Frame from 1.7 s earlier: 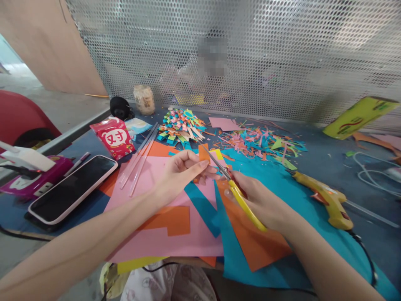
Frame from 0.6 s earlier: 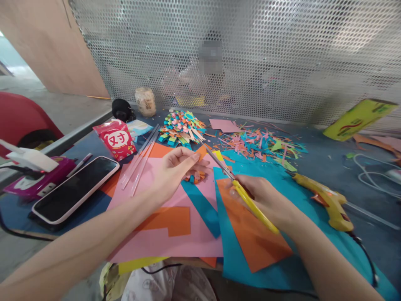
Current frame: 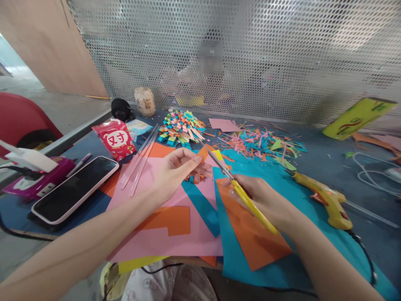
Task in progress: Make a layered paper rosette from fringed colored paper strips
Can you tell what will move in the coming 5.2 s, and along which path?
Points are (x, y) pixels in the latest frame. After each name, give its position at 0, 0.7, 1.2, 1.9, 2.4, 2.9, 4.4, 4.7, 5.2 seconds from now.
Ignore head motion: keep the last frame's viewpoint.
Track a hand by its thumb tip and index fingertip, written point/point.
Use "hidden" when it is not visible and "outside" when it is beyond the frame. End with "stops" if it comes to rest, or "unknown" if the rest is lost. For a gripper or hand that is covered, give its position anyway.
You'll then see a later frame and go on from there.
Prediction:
left hand: (207, 156)/(196, 161) (199, 150)/(192, 152) (198, 150)/(193, 152) (195, 148)/(192, 150) (203, 152)/(195, 157) (202, 153)/(196, 159) (204, 154)/(199, 161) (203, 153)/(198, 160) (201, 151)/(196, 159)

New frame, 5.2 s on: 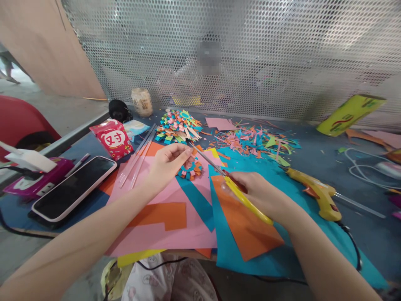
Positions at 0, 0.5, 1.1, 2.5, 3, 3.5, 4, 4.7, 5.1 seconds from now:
small orange paper piece: (195, 150) (196, 150) (194, 150) (197, 152) (195, 151) (195, 150) (194, 149) (199, 159) (195, 151)
left hand: (195, 148)/(191, 156) (194, 149)/(191, 156) (197, 149)/(191, 156) (199, 152)/(195, 158) (197, 151)/(193, 157) (197, 151)/(193, 157) (194, 150)/(190, 155) (202, 159)/(201, 163) (197, 151)/(191, 159)
right hand: (220, 183)/(238, 194) (220, 183)/(240, 194) (220, 183)/(239, 195) (218, 184)/(236, 196) (219, 185)/(237, 197) (219, 185)/(238, 197) (220, 185)/(240, 195) (213, 185)/(229, 196) (216, 183)/(230, 193)

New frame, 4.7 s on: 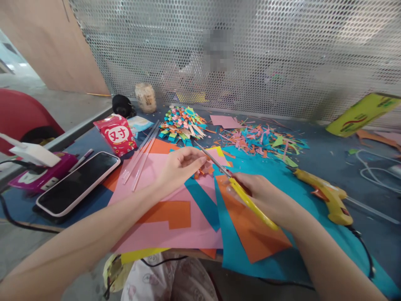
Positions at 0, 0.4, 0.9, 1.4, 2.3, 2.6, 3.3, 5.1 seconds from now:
small orange paper piece: (206, 157) (202, 149) stops
left hand: (210, 158)/(207, 162) (205, 149)/(198, 157) (211, 154)/(201, 160) (211, 154)/(202, 160) (211, 155)/(202, 161) (212, 153)/(203, 160) (206, 151)/(198, 158) (205, 152)/(199, 157)

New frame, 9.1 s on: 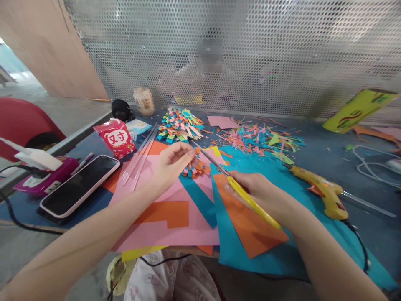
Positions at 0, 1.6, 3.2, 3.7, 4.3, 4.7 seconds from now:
small orange paper piece: (197, 150) (191, 146) (192, 149) (190, 149) (188, 154) (189, 154)
left hand: (198, 151)/(193, 156) (193, 147)/(190, 152) (192, 150)/(191, 154) (186, 150)/(186, 153) (185, 152)/(185, 155) (186, 154)/(185, 157)

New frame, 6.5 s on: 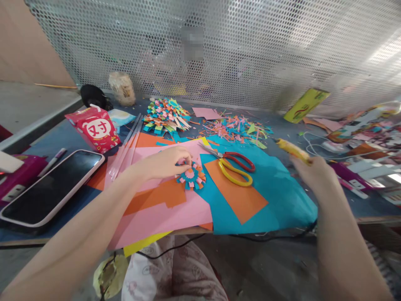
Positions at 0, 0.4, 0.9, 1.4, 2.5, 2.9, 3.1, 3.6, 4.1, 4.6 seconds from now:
small orange paper piece: (191, 161) (182, 142) (186, 145) (187, 148) (187, 150) (187, 150) (187, 149) (185, 149) (187, 154) (190, 164)
yellow hot glue gun: (297, 152) (233, 131) (227, 155) (226, 156) (227, 158) (227, 159) (228, 162) (238, 148) (259, 150) (274, 151)
left hand: (188, 166)/(186, 169) (179, 139)/(180, 142) (184, 143)/(183, 146) (185, 146)/(184, 148) (185, 147)/(184, 151) (185, 148)/(183, 151) (185, 148)/(184, 151) (182, 146)/(183, 149) (189, 156)/(187, 158) (189, 168)/(185, 170)
right hand: (289, 156)/(297, 162) (230, 150)/(243, 133) (223, 167)/(230, 159) (224, 167)/(229, 159) (225, 168)/(231, 162) (226, 168)/(232, 164) (228, 169)/(234, 169) (229, 160)/(240, 154) unknown

